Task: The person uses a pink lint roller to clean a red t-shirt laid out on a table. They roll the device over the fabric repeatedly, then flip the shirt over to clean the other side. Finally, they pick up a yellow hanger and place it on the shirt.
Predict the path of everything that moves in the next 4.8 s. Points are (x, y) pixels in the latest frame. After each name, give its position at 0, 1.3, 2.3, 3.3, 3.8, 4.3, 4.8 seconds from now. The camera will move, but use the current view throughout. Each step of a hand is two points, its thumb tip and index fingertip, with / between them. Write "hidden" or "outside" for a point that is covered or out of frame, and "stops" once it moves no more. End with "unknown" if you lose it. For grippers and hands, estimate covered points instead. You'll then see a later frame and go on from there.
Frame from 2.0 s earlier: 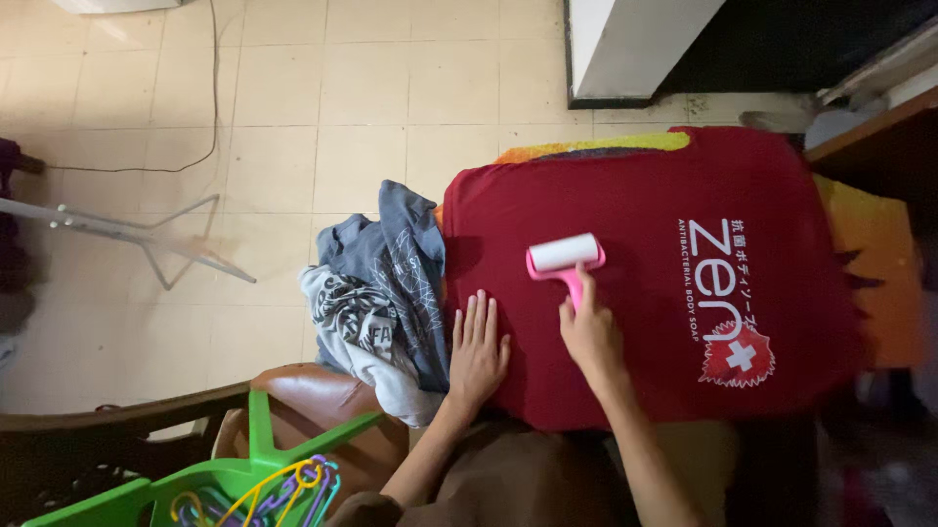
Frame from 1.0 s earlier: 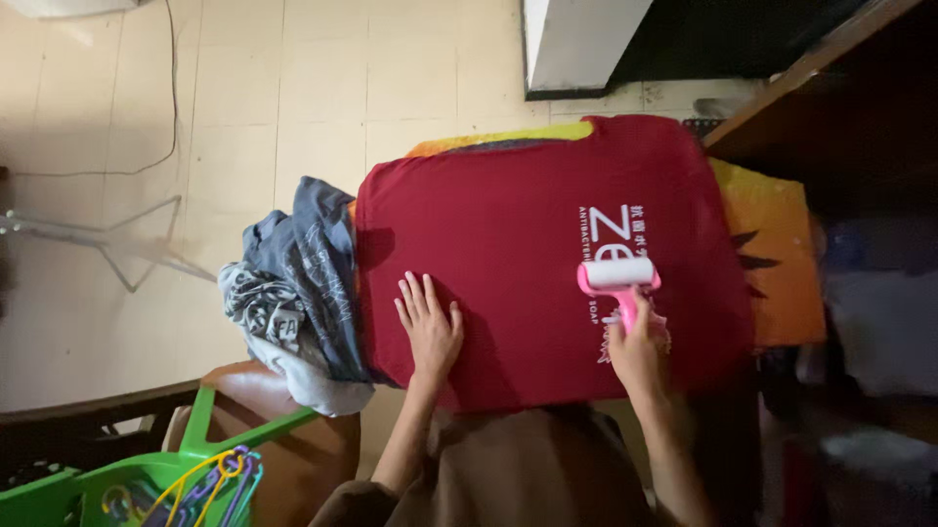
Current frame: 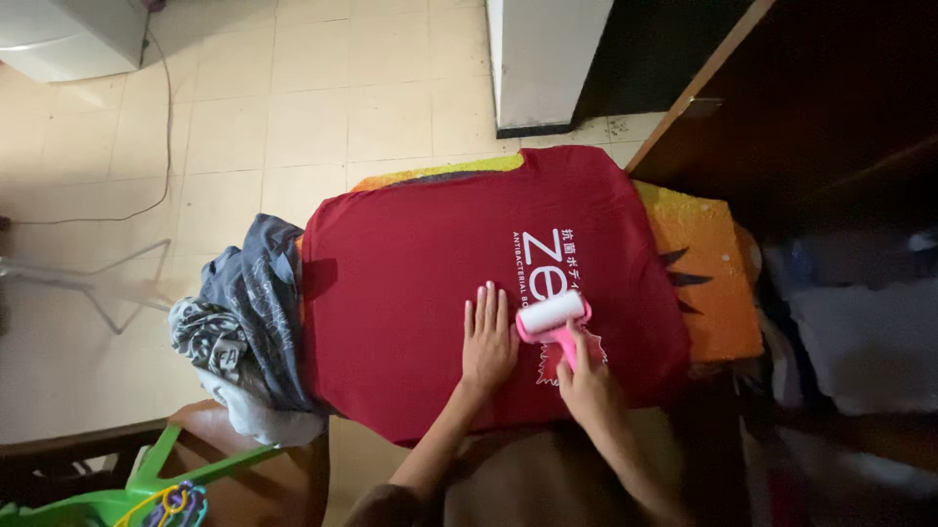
pink lint roller: (555, 321) (611, 225) (435, 312) (497, 223) (507, 212) (579, 177) (595, 254)
left hand: (513, 325)/(497, 291) (519, 367)/(510, 326) (359, 261)/(336, 233) (410, 255)/(393, 221) (430, 232)/(420, 201) (429, 258)/(413, 227) (392, 297)/(370, 269)
right hand: (565, 357)/(576, 323) (605, 256)/(626, 227) (444, 352)/(452, 313) (495, 252)/(514, 222) (509, 243)/(528, 210) (575, 207)/(595, 178) (595, 288)/(617, 257)

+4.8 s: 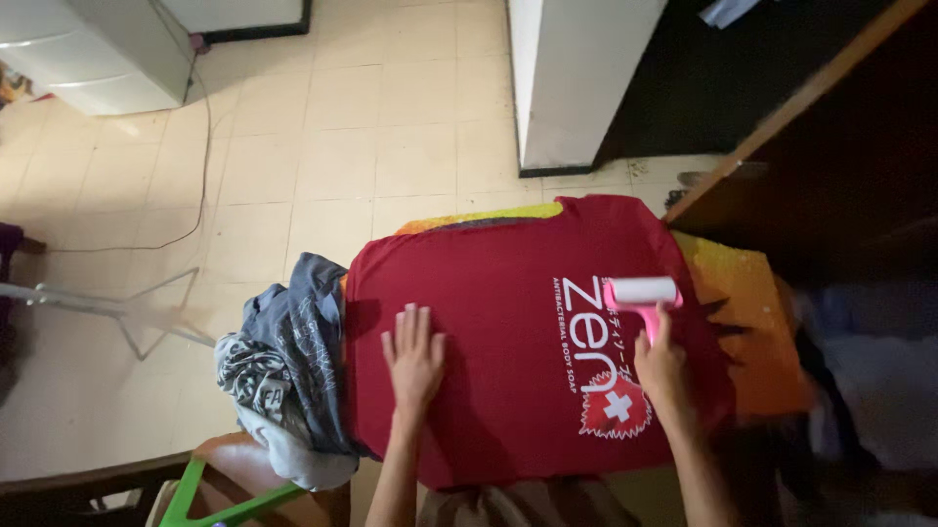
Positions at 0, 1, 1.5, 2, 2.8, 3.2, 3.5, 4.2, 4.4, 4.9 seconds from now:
pink lint roller: (643, 300) (429, 302) (505, 389) (513, 280) (598, 314) (617, 312) (656, 367) (653, 291) (653, 346) (492, 453)
left hand: (441, 337)/(421, 309) (385, 371)/(373, 341) (419, 350)/(411, 309) (399, 334)/(383, 301) (490, 337)/(474, 300) (551, 326)/(529, 288) (603, 364)/(587, 323) (541, 422)/(526, 384) (463, 421)/(439, 394) (391, 438)/(383, 409)
right hand: (644, 335)/(666, 304) (435, 333)/(442, 299) (506, 432)/(522, 398) (514, 310)/(531, 278) (598, 348)/(618, 317) (622, 345)/(639, 313) (661, 406)/(680, 370) (651, 326)/(672, 296) (652, 382)/(671, 351) (516, 491)/(508, 445)

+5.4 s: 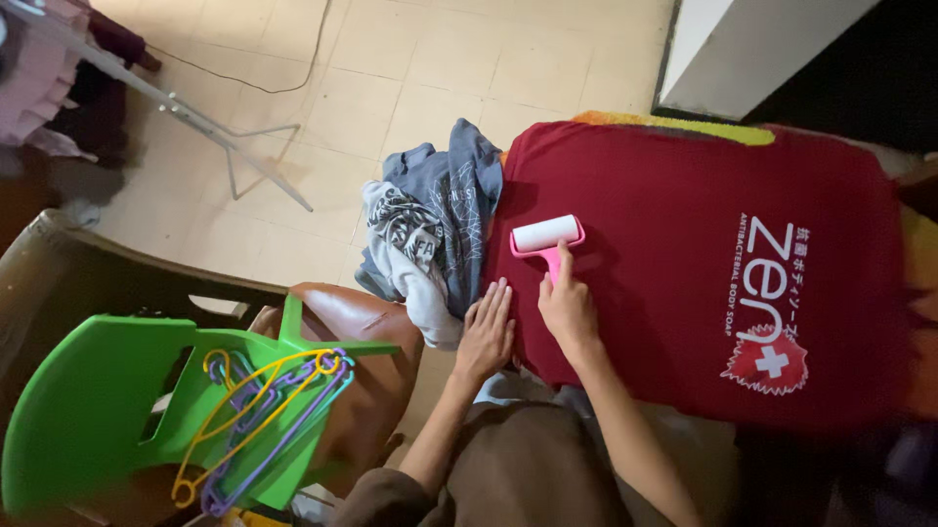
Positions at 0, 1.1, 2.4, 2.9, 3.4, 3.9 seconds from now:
pink lint roller: (548, 242) (647, 233) (713, 260) (753, 359) (828, 274) (828, 374)
left hand: (511, 323)/(506, 290) (529, 273)/(510, 233) (646, 340)/(654, 297) (678, 372)/(693, 330) (697, 372)/(702, 321) (716, 396)/(762, 379)
right hand: (546, 278)/(564, 242) (636, 268)/(665, 240) (703, 295)/(740, 267) (738, 396)/(779, 372) (811, 303)/(851, 281) (810, 406)/(853, 391)

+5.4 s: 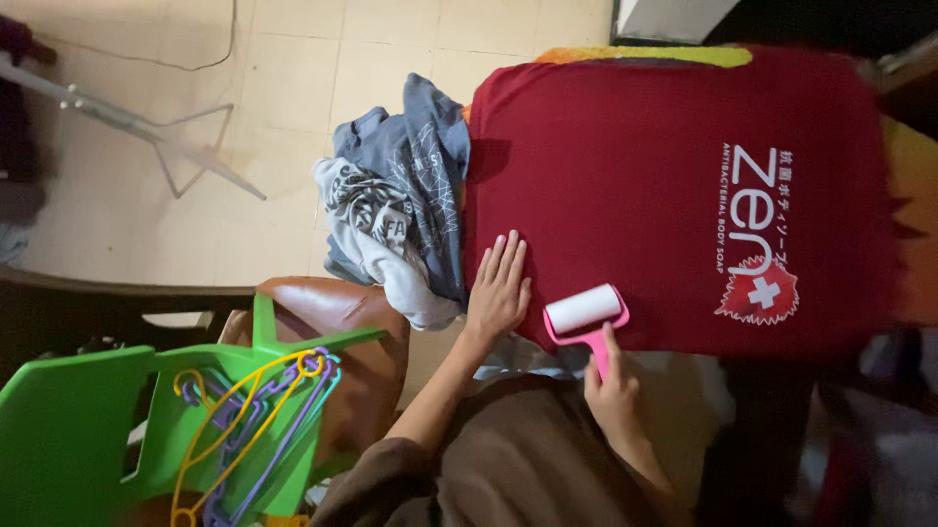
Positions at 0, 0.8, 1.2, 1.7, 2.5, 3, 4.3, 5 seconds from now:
pink lint roller: (588, 319) (647, 262) (665, 329) (713, 261) (883, 287) (768, 257) (679, 249) (728, 245)
left hand: (527, 280)/(521, 241) (588, 342)/(585, 275) (584, 333)/(618, 311) (615, 337)/(627, 289) (697, 271)/(706, 227) (582, 219)/(565, 181) (582, 229)/(579, 186) (665, 256)/(666, 210)
right hand: (592, 356)/(607, 324) (639, 296)/(673, 268) (654, 363)/(687, 340) (700, 296)/(740, 269) (850, 313)/(905, 301) (760, 298)/(793, 268) (673, 284)/(707, 251) (719, 283)/(759, 249)

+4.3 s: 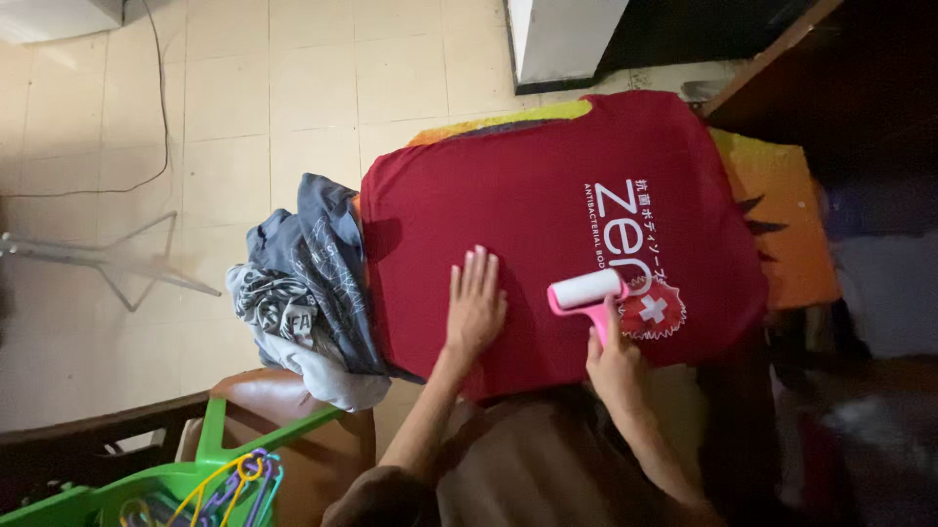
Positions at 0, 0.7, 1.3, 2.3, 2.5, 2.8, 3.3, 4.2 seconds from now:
pink lint roller: (589, 297) (632, 286) (672, 212) (685, 190) (682, 168) (684, 183) (640, 222) (585, 249)
left hand: (501, 292)/(489, 254) (581, 304)/(572, 262) (523, 268)/(503, 234) (576, 229)/(569, 194) (511, 231)/(493, 202) (501, 248)/(481, 220) (495, 259)/(473, 228) (455, 228)/(438, 196)
right hand: (592, 331)/(613, 295) (633, 321)/(658, 285) (668, 246)/(696, 213) (687, 225)/(713, 188) (678, 199)/(704, 161) (681, 218)/(706, 184) (640, 261)/(664, 224) (588, 287)/(608, 249)

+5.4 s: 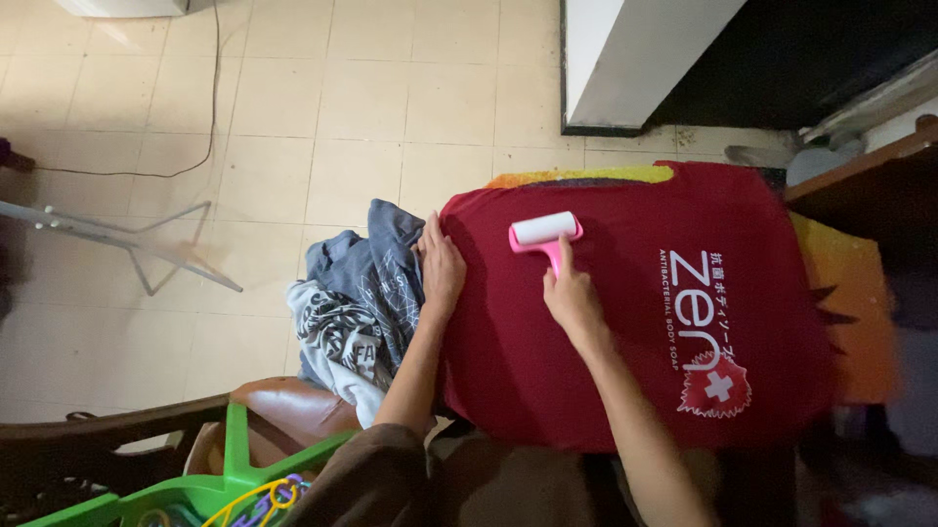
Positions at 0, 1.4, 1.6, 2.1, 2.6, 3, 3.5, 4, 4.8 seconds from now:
pink lint roller: (545, 237) (607, 225) (636, 214) (645, 232) (687, 193) (756, 232) (773, 255) (771, 318) (703, 353)
left hand: (449, 241)/(431, 215) (445, 200)/(437, 195) (453, 195)/(437, 185) (582, 217)/(562, 182) (587, 220)/(567, 188) (607, 295)/(586, 263) (618, 298)/(600, 264) (680, 284)/(672, 246) (606, 301)/(613, 273)
right hand: (550, 271)/(569, 232) (608, 257)/(632, 226) (634, 244)/(661, 209) (654, 266)/(676, 234) (690, 222)/(713, 192) (752, 266)/(786, 233) (772, 289)/(805, 255) (764, 356)/(800, 321) (708, 383)/(737, 343)

